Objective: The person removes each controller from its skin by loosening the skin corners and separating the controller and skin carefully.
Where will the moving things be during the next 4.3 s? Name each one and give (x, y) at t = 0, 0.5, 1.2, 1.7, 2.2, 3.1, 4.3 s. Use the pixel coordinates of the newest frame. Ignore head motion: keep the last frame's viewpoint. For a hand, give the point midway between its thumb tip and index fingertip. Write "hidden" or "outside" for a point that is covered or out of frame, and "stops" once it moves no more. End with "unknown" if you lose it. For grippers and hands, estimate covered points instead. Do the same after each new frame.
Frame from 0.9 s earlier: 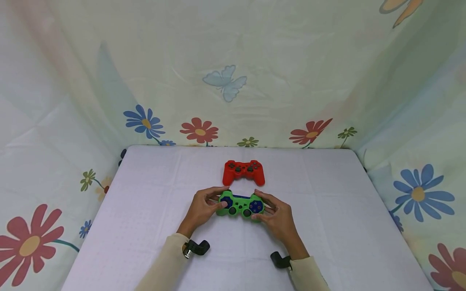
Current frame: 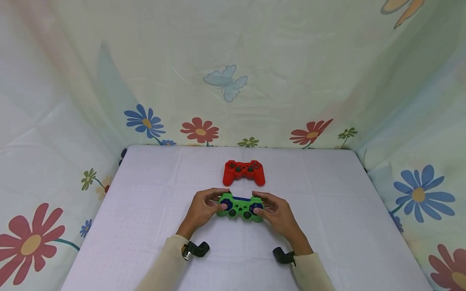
left hand: (239, 198) (239, 197) (240, 198) (241, 200) (242, 198) (242, 202) (244, 210)
right hand: (263, 202) (263, 203) (263, 204) (264, 206) (265, 208) (265, 206) (264, 213)

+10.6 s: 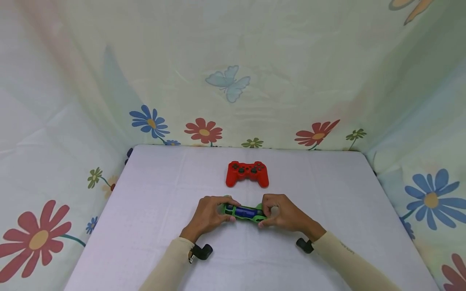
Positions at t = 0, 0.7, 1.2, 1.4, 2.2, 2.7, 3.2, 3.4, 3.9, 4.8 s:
right hand: (274, 223) (273, 224) (272, 227) (273, 226) (275, 226) (275, 221) (263, 217) stops

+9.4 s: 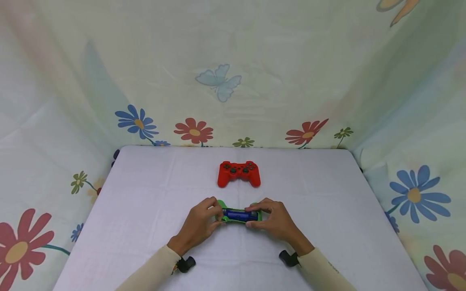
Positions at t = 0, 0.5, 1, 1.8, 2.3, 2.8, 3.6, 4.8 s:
left hand: (232, 223) (232, 220) (233, 216) (233, 220) (238, 219) (237, 219) (230, 220) (229, 203)
right hand: (256, 217) (256, 216) (255, 216) (255, 216) (255, 216) (255, 216) (255, 215) (265, 209)

